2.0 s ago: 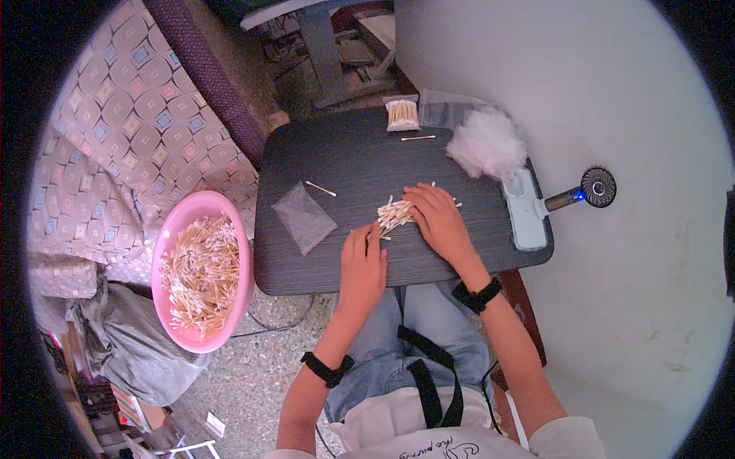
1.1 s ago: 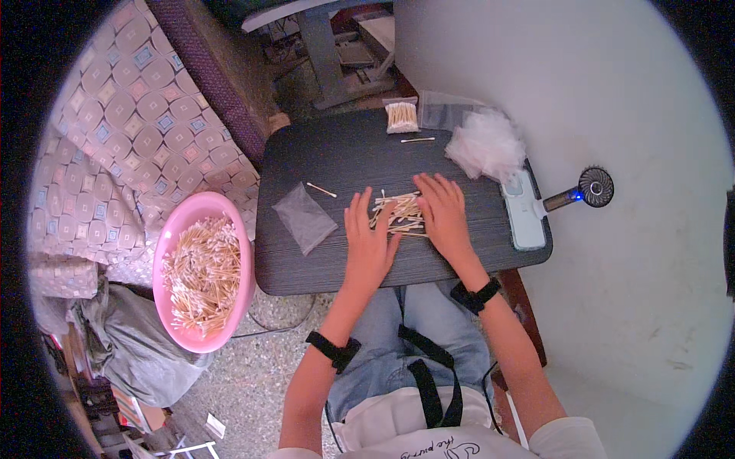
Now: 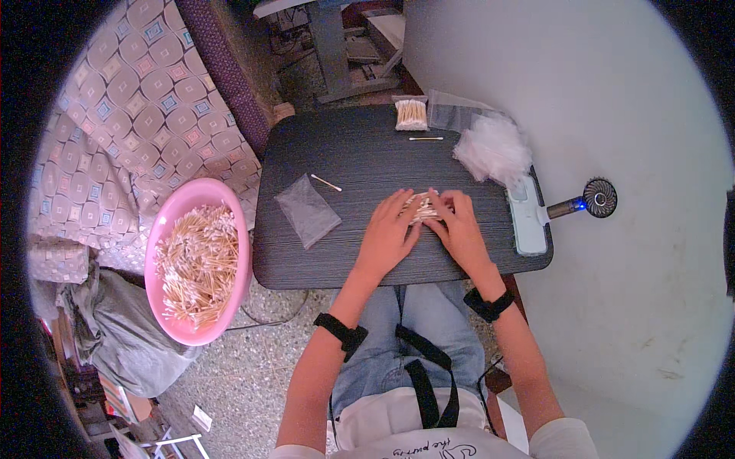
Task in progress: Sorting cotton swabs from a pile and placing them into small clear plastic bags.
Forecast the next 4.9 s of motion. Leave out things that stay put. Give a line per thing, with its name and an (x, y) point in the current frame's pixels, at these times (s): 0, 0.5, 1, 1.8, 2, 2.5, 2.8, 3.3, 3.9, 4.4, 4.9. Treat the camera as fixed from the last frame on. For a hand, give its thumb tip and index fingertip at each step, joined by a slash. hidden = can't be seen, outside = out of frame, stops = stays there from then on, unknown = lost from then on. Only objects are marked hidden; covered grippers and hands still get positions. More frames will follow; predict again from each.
pile of cotton swabs: (423, 208) (424, 215) (420, 214) (411, 239) (407, 234) (406, 219) (412, 205) (404, 205) (405, 200) (405, 175) (405, 175)
small bunch of cotton swabs: hidden hidden hidden hidden hidden hidden hidden (415, 249) (409, 235) (412, 240) (415, 240)
left hand: (415, 222)/(418, 196) (425, 232)/(414, 193) (421, 234)/(412, 198) (407, 247)/(411, 216) (404, 243)/(409, 216) (395, 222)/(400, 200) (398, 217)/(403, 194) (405, 257)/(409, 234) (399, 238)/(403, 221) (401, 246)/(407, 221) (406, 230)/(402, 220)
right hand: (430, 221)/(429, 193) (427, 229)/(423, 188) (420, 225)/(415, 184) (416, 244)/(410, 208) (415, 246)/(410, 213) (415, 222)/(409, 197) (420, 217)/(414, 199) (428, 259)/(421, 238) (419, 245)/(411, 218) (420, 247)/(413, 219) (414, 233)/(415, 225)

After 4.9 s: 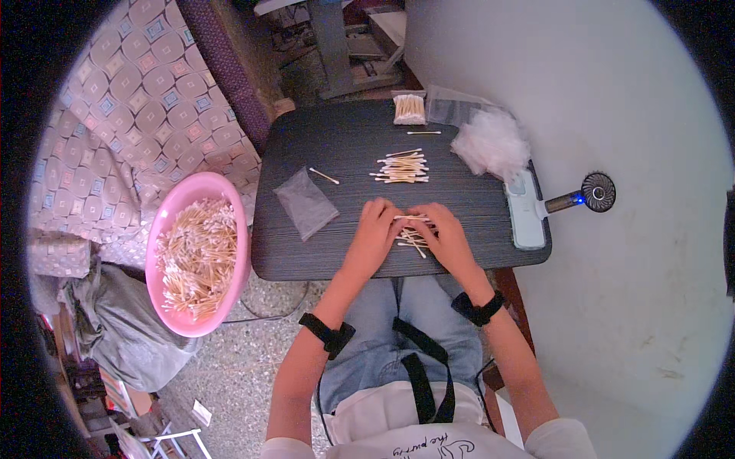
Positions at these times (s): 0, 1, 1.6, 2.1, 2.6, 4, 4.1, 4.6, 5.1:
left hand: (405, 223)/(401, 212) (410, 235)/(406, 205) (410, 224)/(400, 193) (410, 223)/(402, 196) (409, 223)/(401, 198) (403, 223)/(405, 200) (403, 222)/(403, 197) stops
right hand: (413, 225)/(414, 217) (416, 231)/(416, 204) (510, 322)/(500, 296) (498, 348)/(483, 328) (496, 364)/(479, 349) (423, 227)/(428, 222) (428, 219)/(432, 215) (429, 198)/(427, 189) (423, 211)/(420, 186)

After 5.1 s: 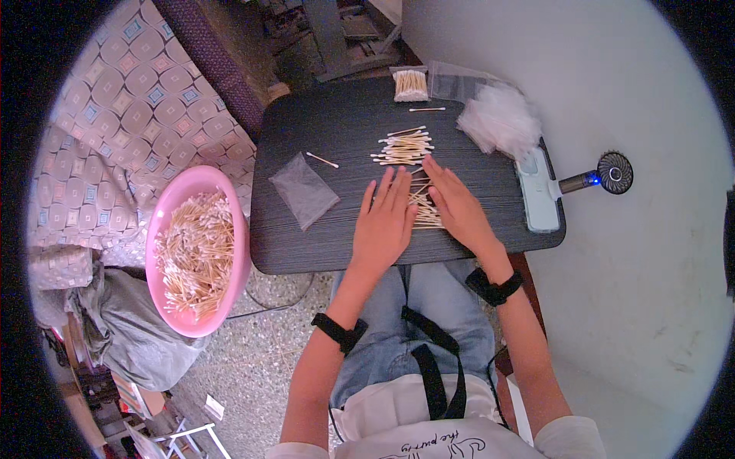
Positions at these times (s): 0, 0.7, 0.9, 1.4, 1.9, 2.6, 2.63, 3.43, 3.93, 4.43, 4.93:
left hand: (412, 204)/(407, 176) (407, 204)/(404, 182) (410, 206)/(410, 180) (413, 210)/(411, 190) (408, 207)/(401, 184) (405, 208)/(402, 186) (405, 209)/(401, 186) (404, 211)/(404, 191) (410, 211)/(404, 191) (384, 206)/(385, 186) (376, 230)/(374, 217)
right hand: (429, 193)/(424, 167) (446, 190)/(446, 182) (434, 192)/(432, 182) (449, 210)/(435, 193) outside outside outside (428, 202)/(426, 194) (429, 199)/(427, 192) (440, 193)/(435, 186) (439, 194)/(435, 189)

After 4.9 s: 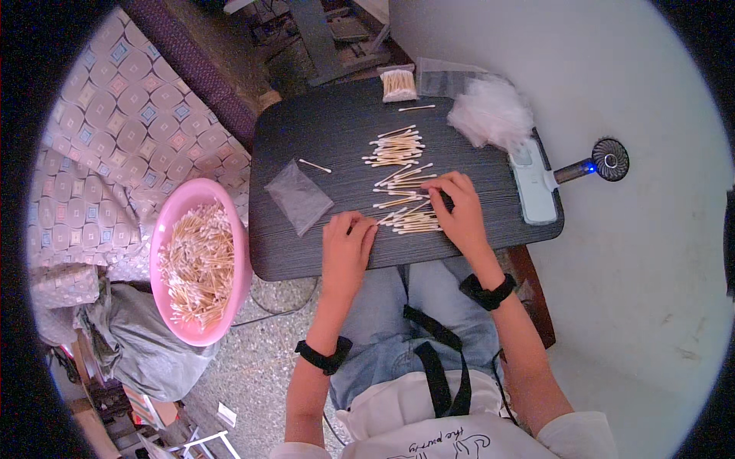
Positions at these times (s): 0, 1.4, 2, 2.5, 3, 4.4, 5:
small bunch of cotton swabs: (413, 217) (427, 219) (419, 219) (417, 219) (416, 224) (395, 213) (408, 204)
left hand: (373, 231)/(371, 219) (416, 237)/(413, 202) (420, 240)/(410, 202) (410, 220)/(401, 190) (395, 217)/(389, 210) (398, 225)/(373, 193) (395, 173)/(374, 154)
right hand: (434, 191)/(429, 186) outside (436, 220)/(429, 198) (432, 215)/(427, 196) (439, 212)/(434, 201) (405, 232)/(402, 190) (407, 183)/(420, 155)

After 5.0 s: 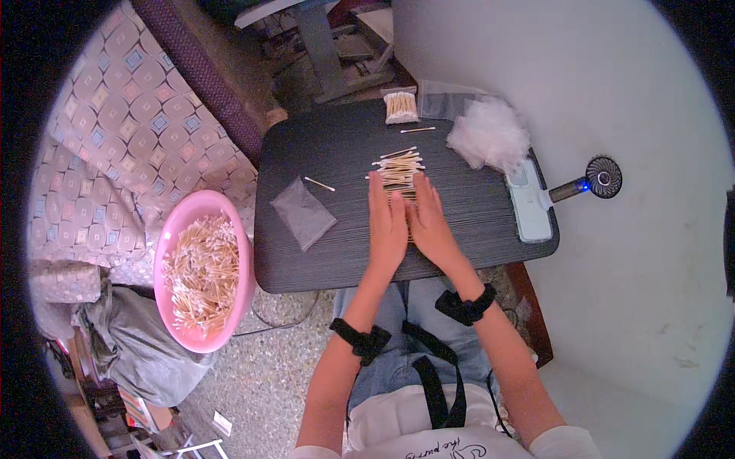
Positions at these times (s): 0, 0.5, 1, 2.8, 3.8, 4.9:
small bunch of cotton swabs: (408, 223) (410, 223) (410, 238) (415, 243) (400, 310) (415, 282)
left hand: (396, 192)/(376, 174) (398, 234)/(386, 201) (413, 288)/(402, 249) (406, 248)/(402, 238) (366, 243)/(389, 235) (327, 243)/(320, 232)
right hand: (407, 202)/(420, 175) (424, 225)/(431, 189) (424, 278)/(421, 240) (421, 247)/(424, 241) (399, 299)/(391, 317) (425, 286)/(417, 305)

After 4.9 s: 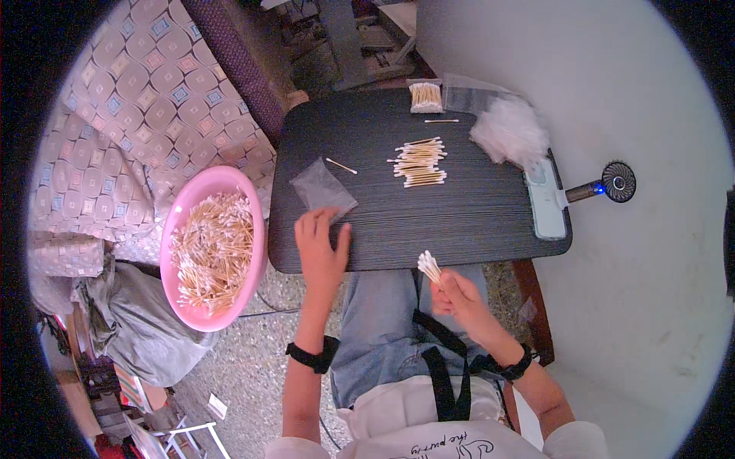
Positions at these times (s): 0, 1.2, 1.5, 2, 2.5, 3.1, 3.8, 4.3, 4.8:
small clear plastic bag: (323, 190) (375, 250) (388, 267) (416, 271) (422, 285) (424, 294) (416, 273) (413, 284) (339, 219)
small bunch of cotton swabs: (432, 270) (410, 258) (408, 275) (415, 283) (423, 292) (420, 308) (414, 288) (411, 294) (337, 234)
left hand: (346, 226)/(339, 214) (407, 281)/(404, 270) (392, 260)/(385, 248) (415, 276)/(413, 267) (417, 286)/(419, 273) (422, 292)/(421, 279) (402, 274)/(398, 262) (403, 278)/(397, 259) (327, 213)/(321, 188)
right hand: (442, 274)/(432, 293) (425, 264)/(412, 269) (419, 278)/(416, 267) (415, 284)/(406, 250) (426, 282)/(412, 273) (418, 302)/(414, 294) (430, 285)/(421, 272) (420, 292)/(412, 277) (443, 213)/(444, 180)

